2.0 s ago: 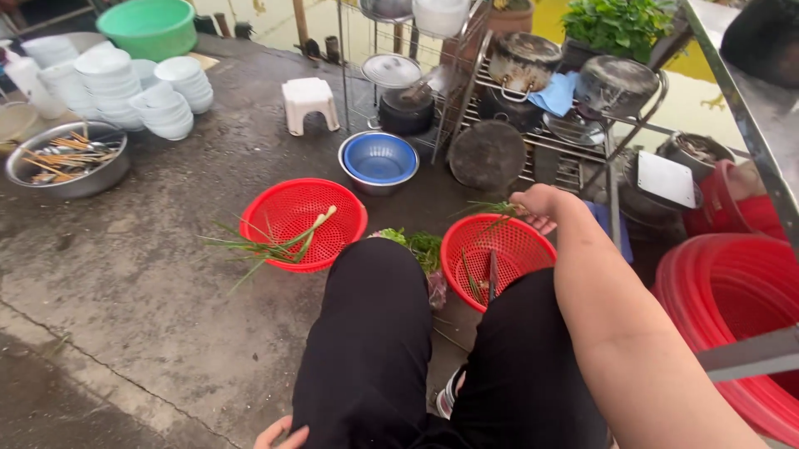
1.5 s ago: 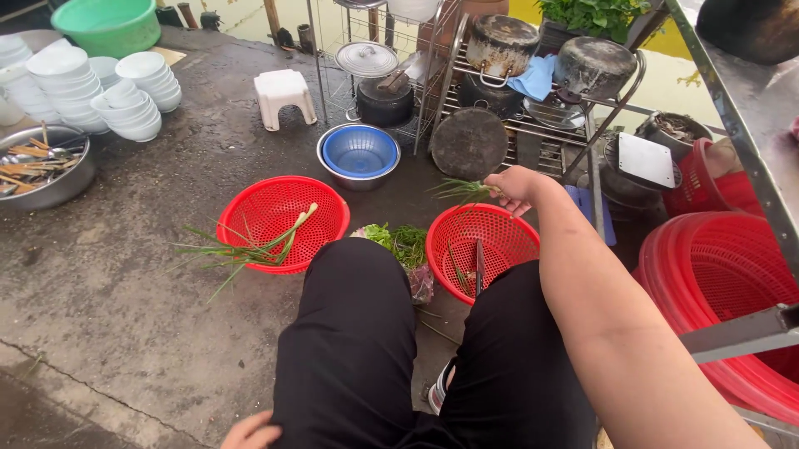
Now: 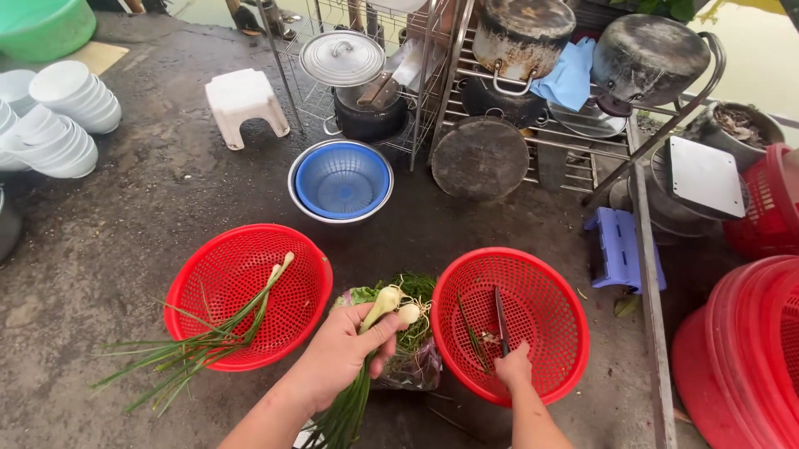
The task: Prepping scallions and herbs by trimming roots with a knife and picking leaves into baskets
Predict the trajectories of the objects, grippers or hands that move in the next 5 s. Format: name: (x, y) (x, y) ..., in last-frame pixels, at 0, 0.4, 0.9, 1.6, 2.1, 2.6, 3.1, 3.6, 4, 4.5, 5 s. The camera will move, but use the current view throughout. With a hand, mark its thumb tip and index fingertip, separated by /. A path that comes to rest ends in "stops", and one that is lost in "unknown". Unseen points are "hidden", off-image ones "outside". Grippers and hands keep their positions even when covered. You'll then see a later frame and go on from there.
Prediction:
bunch of scallions: (362, 352) (360, 378) (372, 430) (458, 404) (496, 372) (464, 373) (469, 381) (462, 388) (453, 373) (447, 353) (495, 367)
black-handled kitchen knife: (502, 324) (547, 285) (514, 432) (565, 420) (604, 349) (572, 358) (523, 360) (568, 340) (535, 337) (523, 332) (523, 332)
left hand: (403, 319)/(393, 338) (401, 336)/(383, 358) (422, 387)/(398, 405) (528, 368)/(503, 390) (567, 362)/(533, 371) (520, 345)/(511, 365) (521, 361)/(494, 390) (527, 403)/(506, 425) (471, 319)/(488, 307) (470, 323)/(471, 282) (462, 293)/(452, 335)
right hand: (500, 361)/(524, 344) (515, 320)/(524, 311) (486, 421)/(482, 371) (552, 409)/(524, 354) (591, 351)/(560, 330) (570, 377)/(539, 330) (529, 396)/(521, 345) (566, 347)/(535, 335) (525, 335)/(550, 342) (491, 309)/(464, 290) (462, 340)/(468, 355)

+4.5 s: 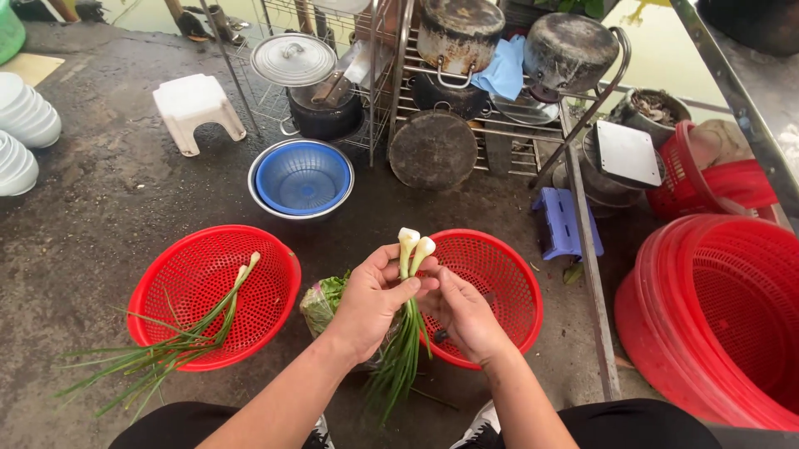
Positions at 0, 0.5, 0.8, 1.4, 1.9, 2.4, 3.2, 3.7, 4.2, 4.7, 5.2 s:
bunch of scallions: (407, 312) (448, 312) (444, 317) (454, 337) (445, 327) (457, 310) (592, 301) (651, 285) (660, 268) (597, 282) (402, 284)
left hand: (422, 280)/(422, 246) (414, 255)/(408, 292) (408, 264)/(414, 291) (421, 278)/(425, 291) (401, 273)/(405, 282) (433, 267)/(431, 265) (539, 349)/(535, 341) (483, 335)/(480, 356) (464, 309)/(469, 308) (475, 258)/(465, 241) (439, 281)/(431, 279)
right hand: (443, 270)/(419, 259) (418, 296)/(424, 308) (424, 287)/(413, 303) (413, 314)/(428, 328) (428, 297)/(412, 295) (429, 301)/(453, 317) (624, 219)/(603, 220) (758, 213)/(728, 210) (795, 215)/(766, 212) (671, 211)/(644, 204) (463, 266)/(454, 252)

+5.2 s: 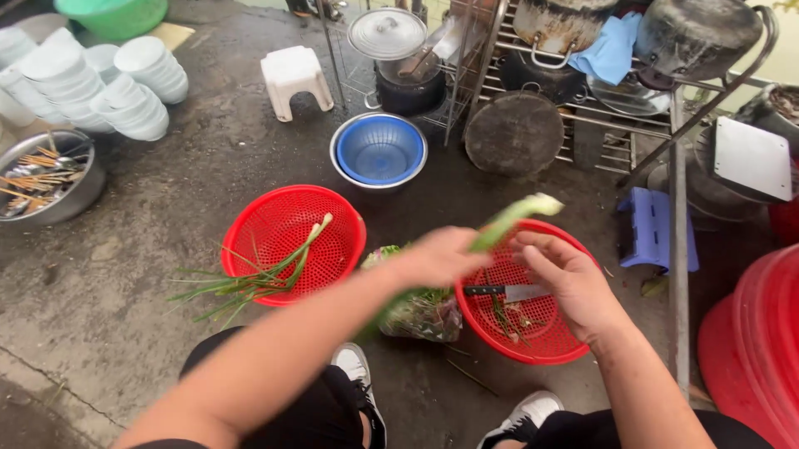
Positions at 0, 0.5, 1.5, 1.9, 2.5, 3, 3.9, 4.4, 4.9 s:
bunch of scallions: (456, 256) (273, 241) (263, 268) stops
bunch of dill: (431, 299) (431, 299) (431, 299) (431, 299) (426, 238) (431, 223) (430, 224) (441, 198) (565, 316)
plastic bag of leafy greens: (415, 307) (415, 307) (415, 307) (415, 307) (415, 307) (406, 290) (411, 292) (405, 281) (405, 281)
left hand: (494, 263)/(487, 261) (296, 257)/(259, 217) (454, 294)/(439, 291) (452, 298)/(445, 303) (426, 289)/(415, 279) (432, 297)/(418, 285) (412, 274)/(407, 274) (410, 253)/(406, 248) (515, 193)/(489, 137)
right hand: (521, 250)/(515, 235) (524, 263)/(520, 259) (512, 316)/(512, 311) (462, 361)/(465, 355) (481, 332)/(492, 335) (432, 322)/(429, 307) (433, 332)/(431, 322) (417, 258)/(433, 196) (479, 229)/(475, 247)

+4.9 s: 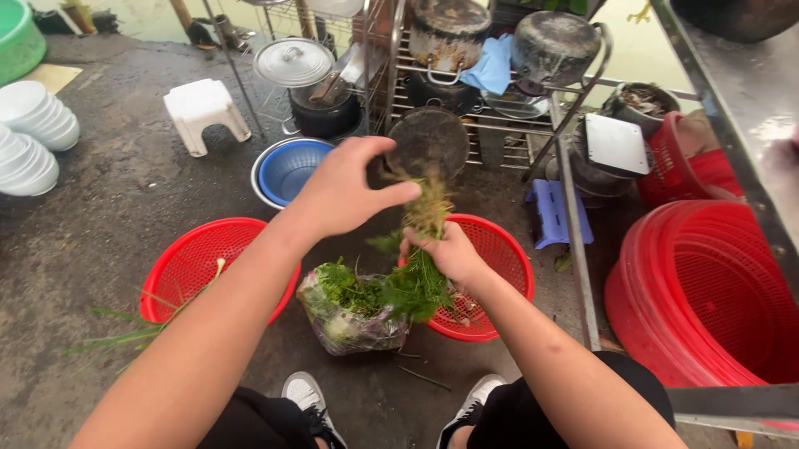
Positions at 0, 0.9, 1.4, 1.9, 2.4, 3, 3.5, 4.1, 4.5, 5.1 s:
bunch of dill: (421, 268) (422, 282) (412, 300) (399, 294) (394, 312) (376, 325) (349, 336) (363, 342) (361, 286) (232, 267)
clump of dill roots and stems: hidden hidden hidden hidden hidden hidden hidden (437, 357) (493, 277) (467, 310)
left hand: (417, 192)/(391, 147) (412, 251)/(416, 253) (393, 241)/(392, 243) (432, 282)/(410, 235) (420, 303)/(423, 297) (439, 319)/(433, 319) (424, 351)/(411, 355) (404, 385)/(402, 388) (379, 237)/(352, 258) (262, 230)/(248, 236)
right hand: (399, 231)/(398, 248) (413, 240)/(397, 236) (388, 278)/(388, 256) (400, 229)/(395, 247) (403, 245)/(400, 244) (442, 237)/(452, 273) (415, 286)/(441, 300) (413, 348)/(407, 358) (464, 255)/(495, 270) (461, 276)/(465, 266)

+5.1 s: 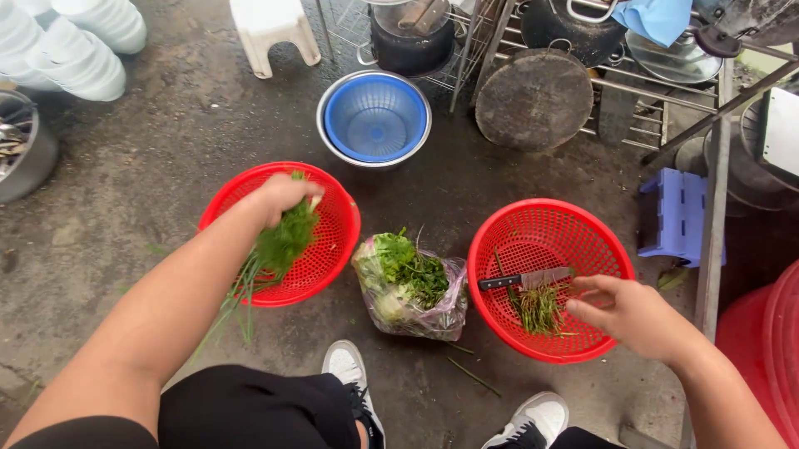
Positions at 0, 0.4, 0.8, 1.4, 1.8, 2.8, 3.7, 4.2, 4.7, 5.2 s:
bunch of dill: (287, 231) (313, 258) stops
small herb sprig: hidden hidden (406, 244) (443, 253) (499, 271) (488, 284) (301, 229) hidden hidden hidden
left hand: (324, 191)/(308, 192) (337, 225)/(314, 221) (392, 253)/(398, 253) (442, 262)/(443, 254) (494, 279)/(496, 269) (491, 282)/(486, 301) (291, 219)/(306, 218) (431, 258)/(419, 262) (427, 314)/(414, 299) (416, 319)/(411, 312)
right hand: (568, 309)/(570, 292) (570, 316)/(576, 290) (567, 317)/(571, 287) (544, 300)/(536, 288) (529, 319)/(510, 298) (507, 281)/(506, 281) (559, 336)/(563, 297) (570, 322)/(572, 307) (580, 331)/(592, 325) (558, 334)/(564, 319)

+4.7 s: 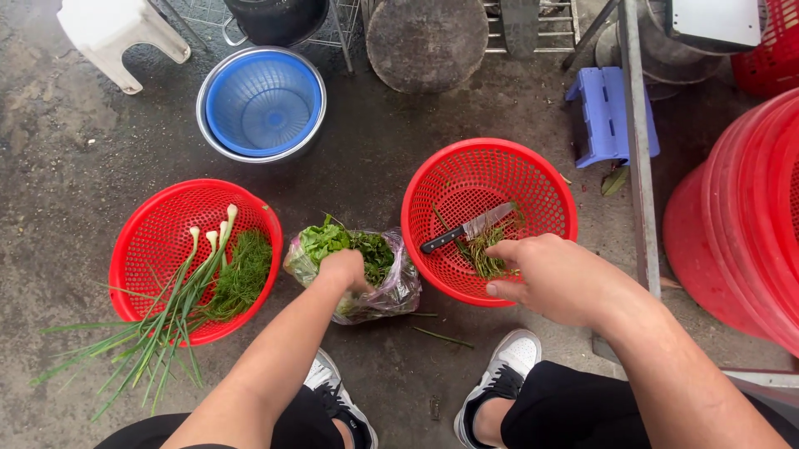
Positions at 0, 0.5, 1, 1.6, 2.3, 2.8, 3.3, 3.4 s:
left hand: (370, 297)/(356, 284) (372, 299)/(366, 294) (388, 298)/(375, 282) (368, 276)/(374, 273) (378, 281)/(369, 251) (329, 251)/(325, 230) (330, 243)/(323, 233) (334, 242)/(329, 228)
right hand: (489, 287)/(505, 274) (470, 296)/(477, 276) (462, 297)/(467, 269) (480, 265)/(488, 243) (448, 297)/(448, 272) (451, 295)/(453, 270) (480, 262)/(491, 258) (486, 249)/(496, 234)

